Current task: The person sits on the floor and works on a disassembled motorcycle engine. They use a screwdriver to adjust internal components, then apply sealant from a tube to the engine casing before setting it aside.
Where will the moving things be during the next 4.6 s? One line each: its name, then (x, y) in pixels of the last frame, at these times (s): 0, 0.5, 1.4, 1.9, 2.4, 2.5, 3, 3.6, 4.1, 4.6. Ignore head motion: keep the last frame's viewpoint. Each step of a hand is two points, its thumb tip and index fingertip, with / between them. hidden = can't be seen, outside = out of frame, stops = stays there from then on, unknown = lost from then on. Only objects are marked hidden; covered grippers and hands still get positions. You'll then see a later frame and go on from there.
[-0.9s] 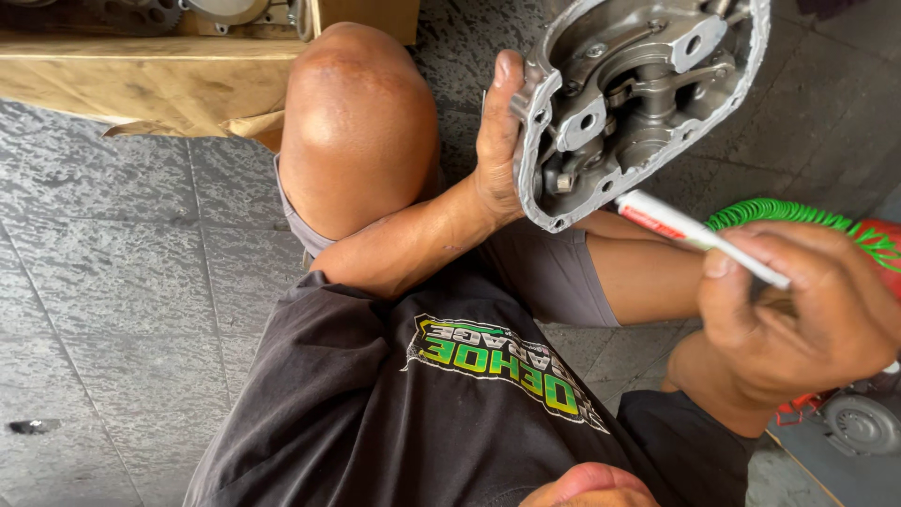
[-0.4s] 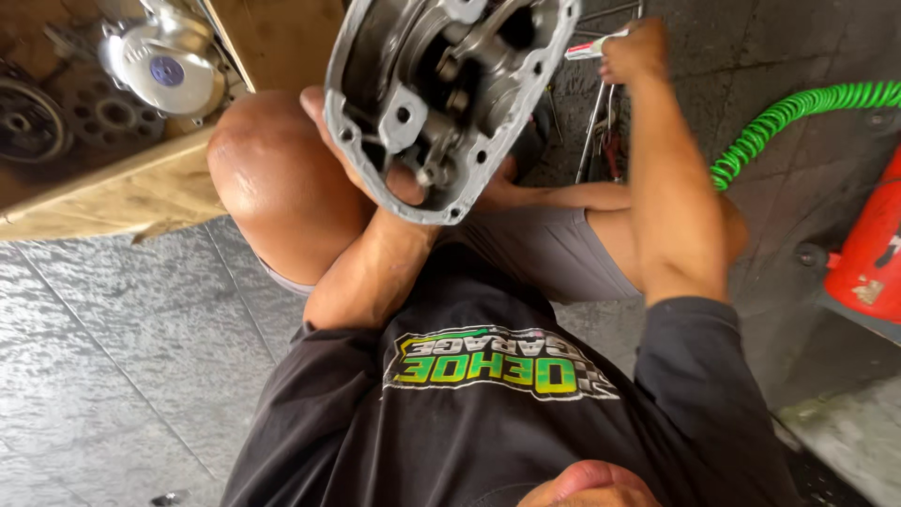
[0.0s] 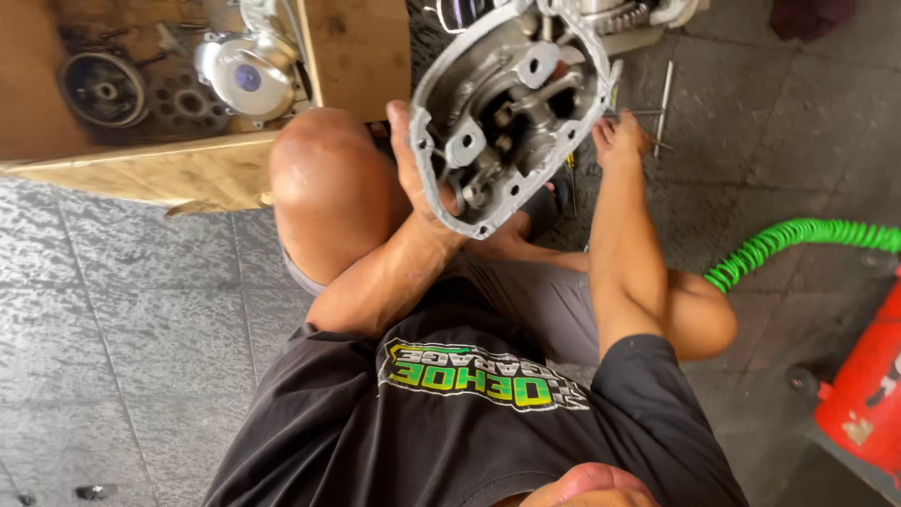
silver cylinder head cover: (510, 115) (501, 129) (498, 224) (520, 251) (467, 186) (424, 149) (350, 85) (358, 62) (392, 28) outside
left hand: (448, 108)/(531, 128) (426, 113)/(504, 104) (442, 165)/(509, 148) (465, 189)/(534, 206) (393, 189)/(467, 103) (338, 167)/(410, 71) (227, 127)/(303, 46) (276, 83)/outside outside outside
right hand: (624, 86)/(614, 95) (545, 179)/(564, 121) (522, 270)/(540, 174) (564, 294)/(564, 208) (582, 256)/(589, 203) (559, 240)/(566, 199) (531, 76)/(544, 9) (610, 132)/(620, 81) (631, 218)/(634, 183) (620, 223)/(626, 195)

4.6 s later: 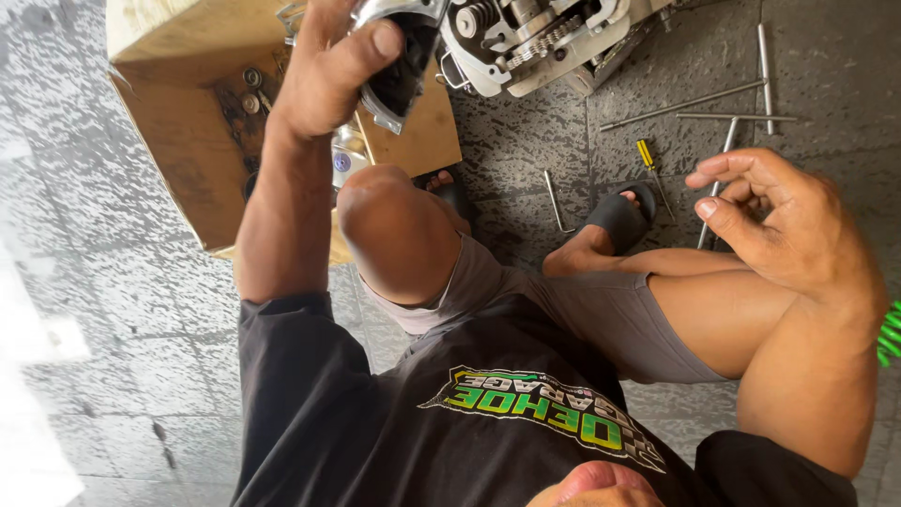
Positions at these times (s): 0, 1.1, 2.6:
silver cylinder head cover: (394, 49) (388, 7) outside
left hand: (381, 39)/outside outside (517, 62)/outside
right hand: (705, 208)/(707, 174) (689, 227)/(699, 187) (679, 242)/(691, 205)

